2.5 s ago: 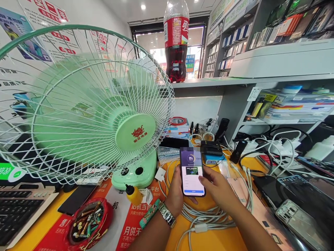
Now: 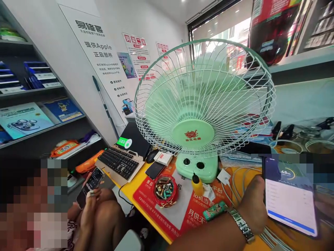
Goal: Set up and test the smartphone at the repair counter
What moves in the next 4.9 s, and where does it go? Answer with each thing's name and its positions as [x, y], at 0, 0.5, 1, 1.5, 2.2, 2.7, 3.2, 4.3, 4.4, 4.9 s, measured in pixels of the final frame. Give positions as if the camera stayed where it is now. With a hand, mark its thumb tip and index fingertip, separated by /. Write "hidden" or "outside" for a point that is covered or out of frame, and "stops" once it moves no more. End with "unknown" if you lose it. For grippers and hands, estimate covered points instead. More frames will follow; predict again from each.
left hand: [262, 177]/[285, 181] [262, 175]/[286, 179] [261, 178]/[290, 183] [262, 178]/[284, 178] [263, 178]/[288, 182] [262, 178]/[291, 184] [262, 178]/[294, 184] [261, 177]/[294, 180] [261, 177]/[293, 180] [258, 176]/[314, 199]

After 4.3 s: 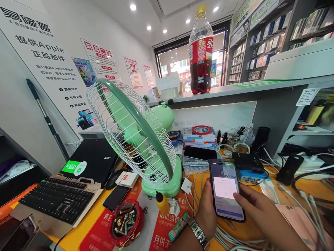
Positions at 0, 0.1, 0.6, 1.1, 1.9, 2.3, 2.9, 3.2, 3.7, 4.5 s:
smartphone with lit screen: [226, 190] [226, 191] [225, 194] [224, 194] [232, 197] [234, 199] [229, 196] [230, 197] [234, 192] [223, 183]
left hand: [209, 180]/[227, 177] [208, 180]/[227, 177] [208, 179]/[239, 189] [206, 177]/[236, 190] [212, 177]/[214, 181] [211, 177]/[212, 183] [212, 177]/[211, 181] [213, 178]/[211, 182] [214, 180]/[219, 180] [220, 201]/[211, 171]
right hand: [230, 193]/[225, 186] [231, 191]/[225, 186] [237, 187]/[225, 187] [235, 190]/[234, 204] [243, 185]/[234, 189] [242, 185]/[232, 190] [239, 186]/[233, 195] [240, 186]/[235, 197] [244, 184]/[237, 187] [233, 191]/[225, 177]

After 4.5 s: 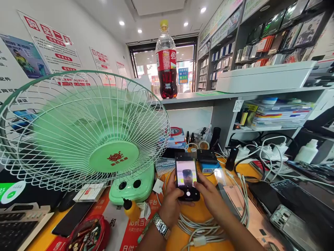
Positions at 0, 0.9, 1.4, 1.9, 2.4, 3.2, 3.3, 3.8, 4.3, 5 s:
left hand: [184, 194]/[179, 168] [182, 195]/[179, 167] [182, 195]/[180, 168] [183, 195]/[179, 167] [182, 196]/[178, 166] [182, 197]/[179, 167] [182, 198]/[179, 167] [184, 198]/[180, 168] [183, 198]/[180, 168] [183, 197]/[183, 174]
right hand: [194, 182]/[189, 172] [188, 193]/[185, 175] [188, 193]/[185, 175] [193, 187]/[187, 173] [193, 196]/[184, 173] [194, 194]/[186, 173] [194, 195]/[186, 173] [195, 193]/[186, 171] [194, 193]/[187, 172] [186, 194]/[185, 174]

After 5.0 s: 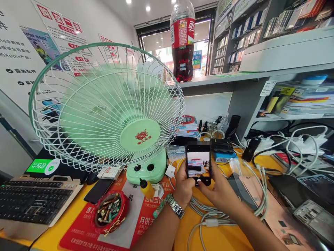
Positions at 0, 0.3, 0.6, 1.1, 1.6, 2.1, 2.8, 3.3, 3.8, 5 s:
left hand: [197, 182]/[197, 161] [197, 182]/[197, 161] [196, 182]/[197, 161] [197, 182]/[197, 160] [198, 182]/[196, 161] [198, 183]/[197, 161] [198, 183]/[197, 159] [196, 181]/[198, 162] [191, 170]/[195, 160] [191, 169]/[196, 160]

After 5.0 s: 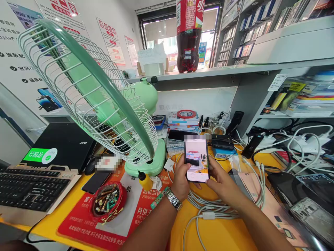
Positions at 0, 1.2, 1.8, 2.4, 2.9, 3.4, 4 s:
right hand: [204, 178]/[198, 154] [204, 178]/[198, 154] [204, 178]/[197, 157] [202, 168]/[201, 155] [204, 168]/[201, 155] [202, 169]/[201, 155] [199, 171]/[199, 157]

